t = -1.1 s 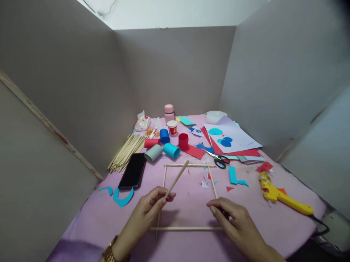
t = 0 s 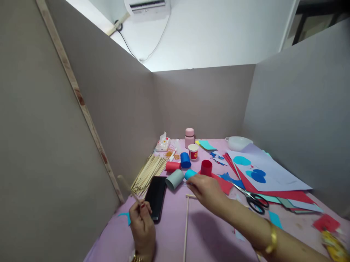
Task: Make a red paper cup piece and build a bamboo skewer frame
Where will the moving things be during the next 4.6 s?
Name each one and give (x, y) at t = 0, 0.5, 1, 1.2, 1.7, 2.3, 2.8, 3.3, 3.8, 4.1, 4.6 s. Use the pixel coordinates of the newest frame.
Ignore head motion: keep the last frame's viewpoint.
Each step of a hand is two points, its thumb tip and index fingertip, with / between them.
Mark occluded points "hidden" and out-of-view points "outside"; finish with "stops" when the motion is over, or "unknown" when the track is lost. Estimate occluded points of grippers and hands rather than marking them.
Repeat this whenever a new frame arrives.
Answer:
bamboo skewer: (134, 194) (137, 194) (139, 194) (140, 193) (191, 169) (196, 173) (196, 174) (201, 177) stops
bamboo skewer: hidden hidden hidden (220, 152) (257, 178) (248, 179) (245, 180) (241, 180) (238, 181) (235, 180) (231, 180)
right hand: (190, 184)/(187, 187) (148, 177)/(147, 173) (155, 158)/(154, 156) (217, 151)/(215, 154) (255, 180)/(250, 175) (249, 182)/(241, 175) (246, 183)/(239, 174) (242, 185)/(233, 175) (240, 186)/(230, 173) (238, 186)/(227, 172) (235, 186)/(223, 173)

